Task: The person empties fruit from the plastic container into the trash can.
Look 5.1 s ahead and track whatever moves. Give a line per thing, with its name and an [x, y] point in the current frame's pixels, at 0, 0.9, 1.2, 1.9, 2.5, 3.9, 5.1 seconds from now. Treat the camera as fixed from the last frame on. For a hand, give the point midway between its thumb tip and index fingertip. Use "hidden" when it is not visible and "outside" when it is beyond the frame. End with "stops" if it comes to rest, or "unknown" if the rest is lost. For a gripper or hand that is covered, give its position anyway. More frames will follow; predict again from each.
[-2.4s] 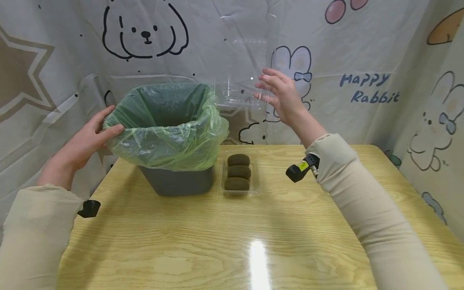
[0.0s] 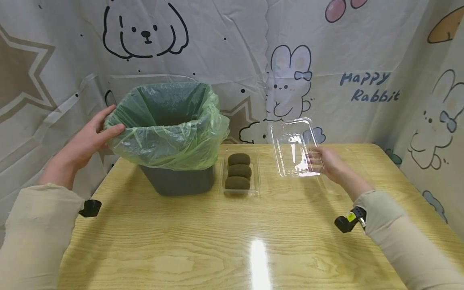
clear plastic container: [294, 148] [292, 168] [291, 171] [290, 176] stops
right hand: [310, 147] [308, 162] [309, 163] [311, 162] [299, 150] [253, 171] [250, 169]

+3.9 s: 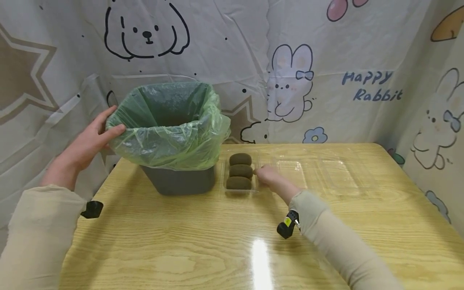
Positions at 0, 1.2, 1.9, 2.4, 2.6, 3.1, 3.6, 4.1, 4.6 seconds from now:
clear plastic container: [241, 174] [238, 174] [245, 162] [252, 151] [254, 145] [257, 132] [257, 112] [251, 89] [232, 75]
three brown kiwis: [240, 172] [237, 170] [245, 161] [253, 150] [254, 144] [258, 130] [258, 110] [251, 88] [232, 74]
right hand: [254, 171] [251, 169] [261, 160] [268, 150] [270, 144] [277, 129] [279, 111] [273, 89] [256, 73]

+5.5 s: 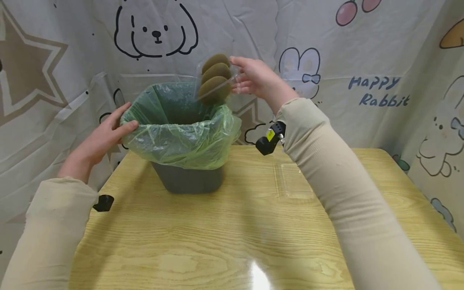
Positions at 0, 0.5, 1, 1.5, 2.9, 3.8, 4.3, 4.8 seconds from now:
clear plastic container: [216, 79] [210, 83] [205, 84] [201, 80] [234, 74] [265, 102] [266, 123] [263, 131]
three brown kiwis: [215, 78] [208, 82] [203, 84] [192, 88] hidden hidden hidden hidden
right hand: [233, 67] [214, 68] [209, 71] [202, 66] [258, 64] [285, 92] [283, 115] [283, 126]

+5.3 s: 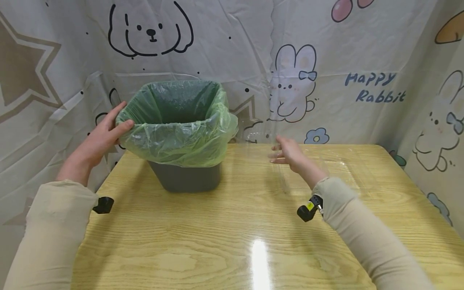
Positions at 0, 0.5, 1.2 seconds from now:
clear plastic container: [257, 143] [253, 156] [248, 169]
right hand: [276, 137] [269, 147] [266, 161]

